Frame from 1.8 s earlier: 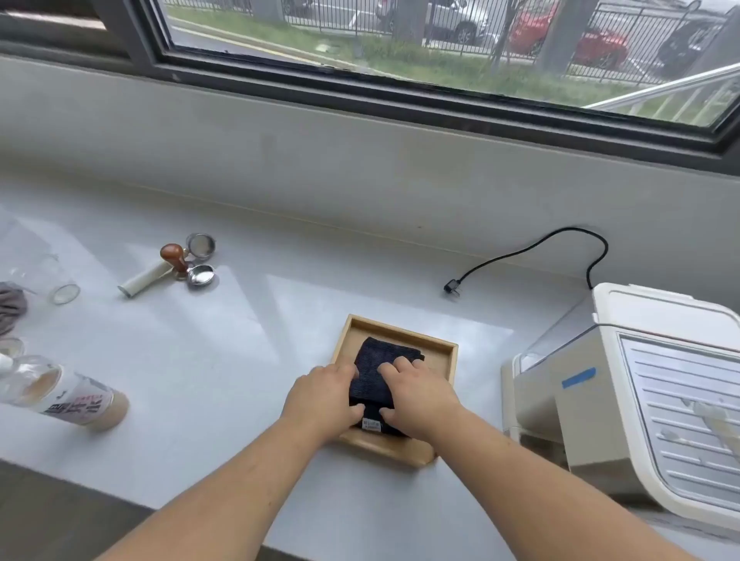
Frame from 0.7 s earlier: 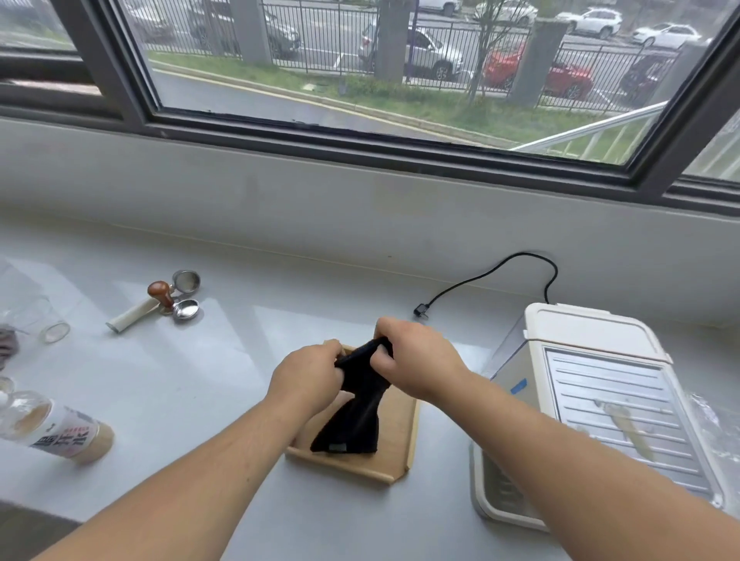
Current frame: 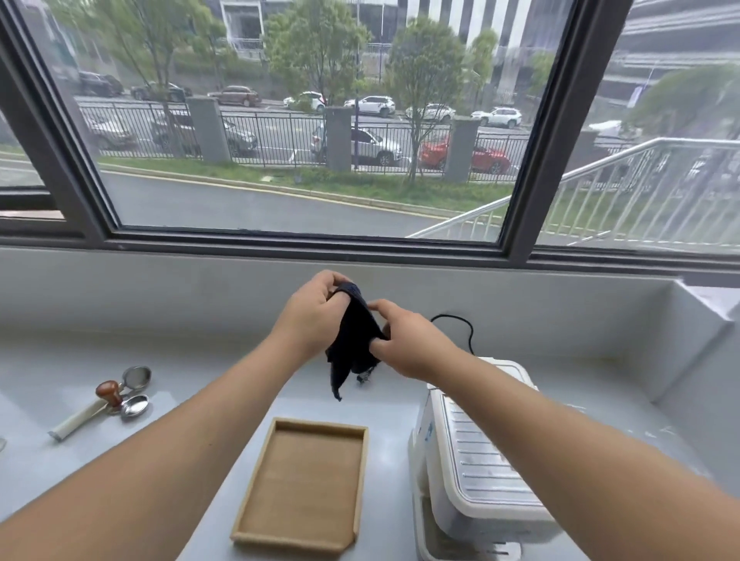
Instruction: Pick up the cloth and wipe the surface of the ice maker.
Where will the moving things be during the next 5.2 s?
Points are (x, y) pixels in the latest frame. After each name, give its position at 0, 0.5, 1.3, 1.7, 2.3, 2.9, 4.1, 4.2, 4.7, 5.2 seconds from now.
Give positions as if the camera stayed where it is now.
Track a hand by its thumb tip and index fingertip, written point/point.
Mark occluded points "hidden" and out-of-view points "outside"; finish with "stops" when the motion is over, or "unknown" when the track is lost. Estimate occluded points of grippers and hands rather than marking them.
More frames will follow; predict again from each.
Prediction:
dark navy cloth: (353, 335) (437, 339) (503, 366) (476, 376) (475, 403) (482, 458) (489, 398) (485, 390) (480, 400) (486, 454)
left hand: (340, 296)/(353, 291) (435, 296)/(429, 290) (481, 380)/(465, 359) (459, 387)/(457, 361) (457, 372)/(454, 360) (483, 371)/(470, 391) (474, 381)/(468, 371) (472, 380)/(466, 365) (474, 376)/(470, 367) (488, 380)/(482, 398)
right hand: (372, 339)/(361, 306) (450, 314)/(454, 320) (534, 355)/(527, 337) (498, 381)/(480, 361) (486, 417)/(484, 404) (504, 476)/(495, 458) (508, 396)/(496, 381) (502, 385)/(493, 373) (475, 395)/(462, 384) (499, 460)/(492, 445)

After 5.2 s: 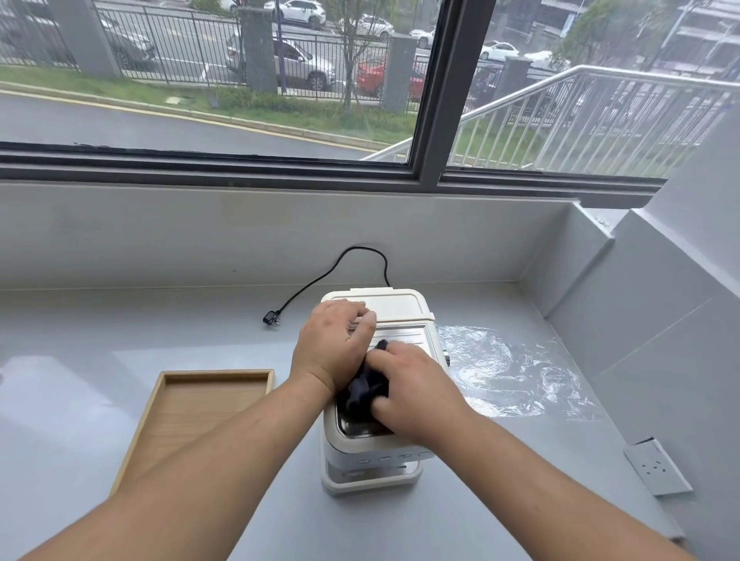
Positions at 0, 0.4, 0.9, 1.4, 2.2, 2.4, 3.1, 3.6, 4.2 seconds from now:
dark navy cloth: (363, 389) (365, 417) (409, 373) (413, 317) (305, 291) (316, 309) (303, 335) (308, 367) (312, 417)
left hand: (366, 313)/(365, 332) (361, 333)/(361, 323) (370, 335)/(360, 328) (371, 336)/(359, 325) (349, 325)/(311, 292) (338, 316)/(319, 297) (302, 335)/(304, 311) (300, 363)/(303, 355) (302, 409)/(302, 404)
right hand: (375, 393)/(369, 379) (397, 425)/(384, 411) (438, 372)/(432, 367) (433, 311)/(425, 307) (317, 297)/(317, 297) (332, 306)/(316, 293) (345, 335)/(341, 319) stops

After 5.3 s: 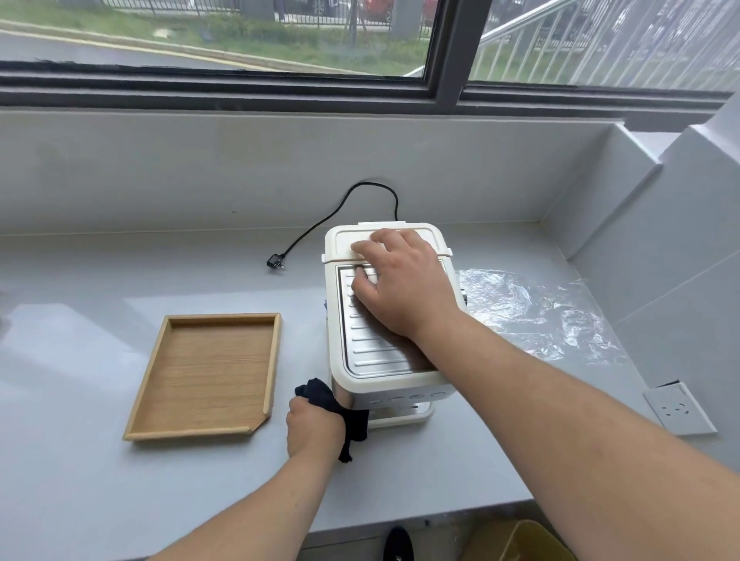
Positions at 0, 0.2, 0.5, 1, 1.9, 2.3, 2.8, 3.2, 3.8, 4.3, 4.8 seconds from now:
dark navy cloth: (340, 413) (348, 416) (357, 422) (409, 417) (433, 395) (431, 392) (429, 390) (427, 388) (423, 326) (427, 288) (436, 269)
left hand: (328, 417)/(311, 409) (341, 435)/(316, 420) (357, 443)/(355, 442) (414, 434)/(407, 436) (465, 433)/(458, 429) (541, 395)/(530, 379) (552, 323)/(552, 310) (449, 274)/(419, 248) stops
right hand: (365, 272)/(362, 255) (377, 269)/(374, 246) (477, 289)/(470, 271) (460, 419)/(458, 409) (447, 420)/(437, 417) unknown

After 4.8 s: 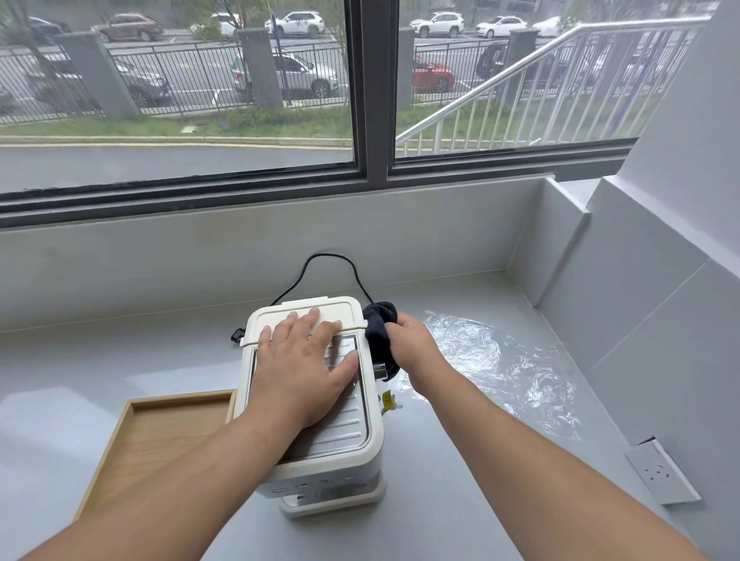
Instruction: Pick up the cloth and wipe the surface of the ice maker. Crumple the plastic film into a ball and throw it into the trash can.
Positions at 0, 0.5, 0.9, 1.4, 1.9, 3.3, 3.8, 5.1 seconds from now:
dark navy cloth: (380, 334) (372, 324) (334, 332) (323, 344) (285, 404) (314, 381) stops
clear plastic film: (495, 372) (495, 372) (495, 372) (495, 372) (495, 372) (495, 372) (495, 372) (621, 423)
left hand: (352, 351)/(337, 322) (351, 351)/(337, 322) (343, 359)/(317, 317) (305, 342)/(322, 322) (282, 343)/(303, 341) (499, 401)/(494, 366) (495, 412)/(489, 377) (652, 457)/(640, 416)
right hand: (383, 333)/(368, 327) (380, 325)/(365, 316) (339, 324)/(339, 327) (324, 344)/(325, 347) (283, 385)/(281, 381) (518, 416)/(523, 388) (540, 422)/(527, 392) (630, 418)/(636, 399)

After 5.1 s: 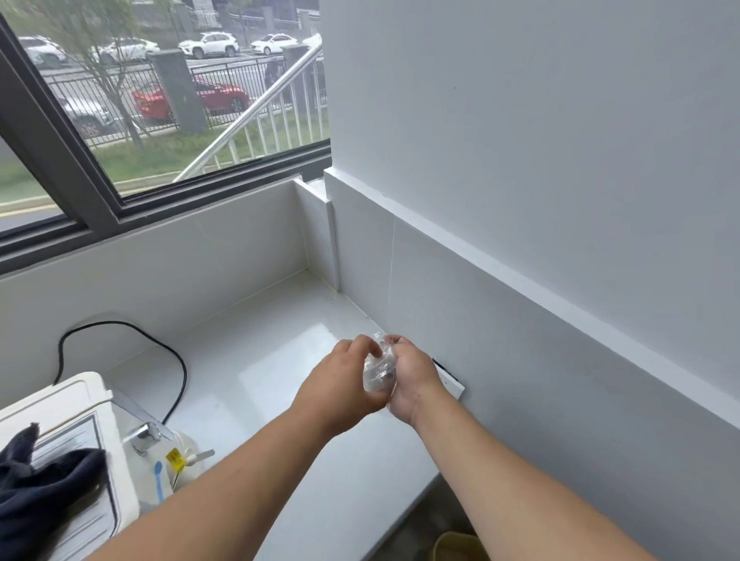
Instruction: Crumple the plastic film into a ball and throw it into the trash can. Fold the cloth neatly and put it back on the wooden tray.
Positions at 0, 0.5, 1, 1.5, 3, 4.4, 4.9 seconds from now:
clear plastic film: (379, 365) (368, 394) (430, 500) (492, 537) (459, 527) outside outside
left hand: (392, 384)/(378, 356) (367, 404)/(361, 394) outside/(445, 459) (473, 478)/(466, 495) (441, 518)/(432, 464) (442, 514)/(431, 464) (442, 513)/(430, 456)
right hand: (382, 359)/(380, 342) (353, 367)/(350, 371) (442, 436)/(433, 420) (504, 490)/(447, 466) (457, 528)/(470, 511) (459, 548)/(481, 534) (466, 536)/(488, 504)

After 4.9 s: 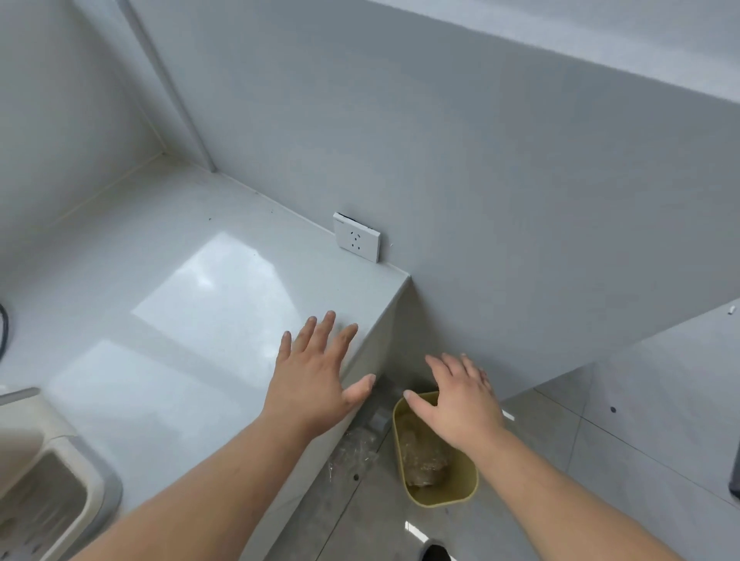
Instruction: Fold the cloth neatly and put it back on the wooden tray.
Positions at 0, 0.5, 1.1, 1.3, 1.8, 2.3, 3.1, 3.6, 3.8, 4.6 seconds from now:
left hand: (371, 372)/(352, 321) (341, 334)/(307, 262) (21, 305)/outside outside outside outside unknown
right hand: (407, 388)/(428, 355) (383, 339)/(407, 275) (91, 279)/(152, 161) outside outside outside unknown

